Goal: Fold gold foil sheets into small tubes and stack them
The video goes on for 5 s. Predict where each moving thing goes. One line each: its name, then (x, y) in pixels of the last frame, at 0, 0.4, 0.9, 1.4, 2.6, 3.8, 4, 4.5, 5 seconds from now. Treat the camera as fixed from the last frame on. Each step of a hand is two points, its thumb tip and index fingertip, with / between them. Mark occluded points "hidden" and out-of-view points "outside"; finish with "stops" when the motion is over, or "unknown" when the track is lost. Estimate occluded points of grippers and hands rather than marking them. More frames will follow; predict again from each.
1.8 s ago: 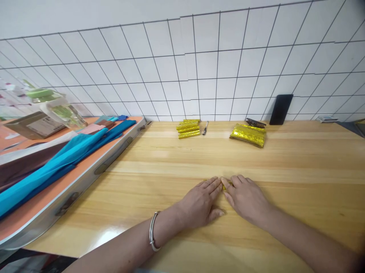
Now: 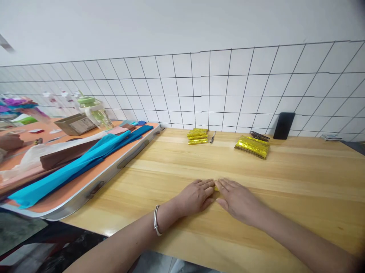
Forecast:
gold foil sheet: (217, 189) (219, 186) (223, 186) (222, 186) (227, 188) (228, 175) stops
left hand: (214, 200)/(218, 191) (211, 200)/(216, 189) (217, 197)/(221, 183) (221, 197)/(223, 183) (218, 179)/(216, 182) (228, 172)/(227, 174) (221, 170)/(219, 174) (214, 170)/(213, 175) (214, 169)/(216, 173)
right hand: (219, 200)/(217, 183) (231, 206)/(225, 187) (236, 195)/(228, 183) (233, 192)/(224, 186) (251, 195)/(239, 190) (235, 174)/(234, 179) (238, 173)/(235, 177) (239, 173)/(240, 179) (240, 172)/(242, 178)

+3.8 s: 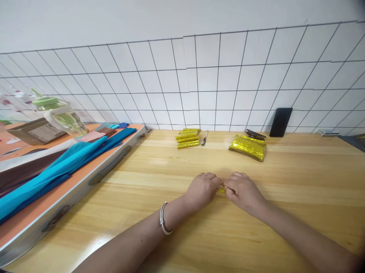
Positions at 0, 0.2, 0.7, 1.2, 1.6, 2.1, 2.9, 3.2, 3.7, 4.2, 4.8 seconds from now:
left hand: (221, 185)/(220, 186) (212, 182)/(211, 186) (204, 182)/(203, 188) (205, 181)/(207, 185) (207, 188)/(213, 180) (207, 180)/(211, 178) (210, 194)/(212, 194) (208, 193)/(211, 192) (211, 196)/(213, 195) (212, 196)/(214, 197) (209, 190)/(211, 191)
right hand: (229, 187)/(229, 193) (233, 185)/(229, 190) (234, 183)/(235, 190) (235, 183)/(238, 189) (235, 179)/(237, 188) (231, 188)/(230, 185) (233, 181)/(233, 182) (236, 181)/(234, 180) (231, 195)/(231, 194) (243, 202)/(238, 201) (245, 198)/(240, 198)

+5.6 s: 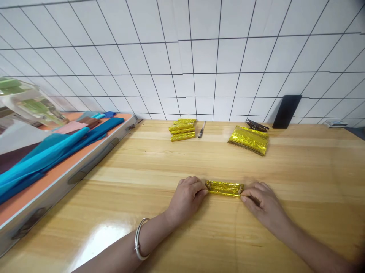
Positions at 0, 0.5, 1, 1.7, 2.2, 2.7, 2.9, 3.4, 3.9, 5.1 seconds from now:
left hand: (206, 190)/(206, 194) (206, 190)/(205, 194) (205, 190)/(204, 195) (205, 191)/(203, 195) (212, 199)/(220, 198) (218, 205)/(225, 201) (216, 206)/(223, 201) (210, 209)/(221, 201) (211, 209)/(220, 202) (199, 201)/(210, 199)
right hand: (244, 197)/(245, 202) (244, 197)/(247, 202) (242, 194)/(247, 200) (244, 194)/(248, 199) (245, 195)/(247, 196) (244, 198)/(234, 195) (240, 205)/(227, 197) (252, 209)/(235, 200) (241, 208)/(229, 200) (259, 200)/(244, 200)

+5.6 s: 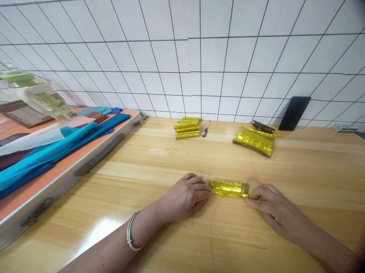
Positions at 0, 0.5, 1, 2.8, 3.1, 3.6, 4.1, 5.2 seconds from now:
gold foil sheet: (229, 189) (229, 188) (219, 198) (217, 169) (217, 177) stops
left hand: (207, 198)/(214, 198) (212, 204)/(218, 190) (222, 215)/(216, 178) (204, 170)/(210, 171) (200, 179)/(204, 183) (199, 191)/(205, 182) (201, 185)/(205, 181) (202, 183)/(203, 185)
right hand: (260, 209)/(246, 205) (255, 213)/(243, 209) (240, 253)/(221, 244) (233, 165)/(225, 162) (234, 178)/(227, 177) (236, 185)/(226, 180) (236, 183)/(230, 180) (237, 182)/(235, 184)

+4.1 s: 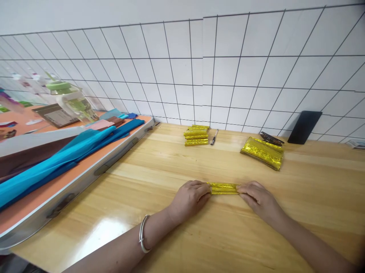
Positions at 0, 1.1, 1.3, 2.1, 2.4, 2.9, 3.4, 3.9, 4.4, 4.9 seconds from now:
left hand: (209, 194)/(213, 190) (209, 193)/(211, 194) (209, 189)/(209, 194) (207, 187)/(206, 191) (207, 189)/(205, 190) (210, 187)/(212, 189) (210, 188)/(212, 190) (214, 200)/(221, 191) (215, 191)/(219, 190) (214, 196)/(222, 192)
right hand: (243, 195)/(237, 191) (244, 194)/(242, 196) (243, 191)/(244, 196) (242, 189)/(245, 193) (241, 189)/(245, 193) (241, 189)/(242, 188) (242, 189)/(239, 191) stops

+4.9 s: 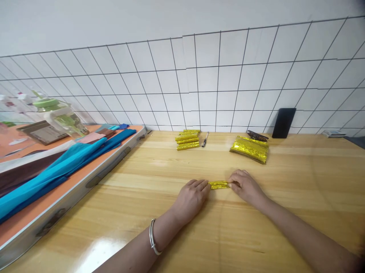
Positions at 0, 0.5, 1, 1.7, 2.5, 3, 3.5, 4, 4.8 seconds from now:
left hand: (206, 192)/(213, 187) (214, 213)/(216, 189) (212, 210)/(215, 188) (208, 209)/(213, 187) (206, 208)/(211, 189) (205, 209)/(211, 191) (197, 201)/(206, 192) (196, 199)/(203, 194) (210, 188)/(204, 190)
right hand: (233, 183)/(230, 185) (233, 183)/(230, 184) (234, 183)/(230, 184) (226, 193)/(215, 184) (225, 197)/(213, 188) (244, 194)/(230, 187) (246, 194)/(232, 187) (245, 194)/(231, 187) (240, 193)/(232, 189)

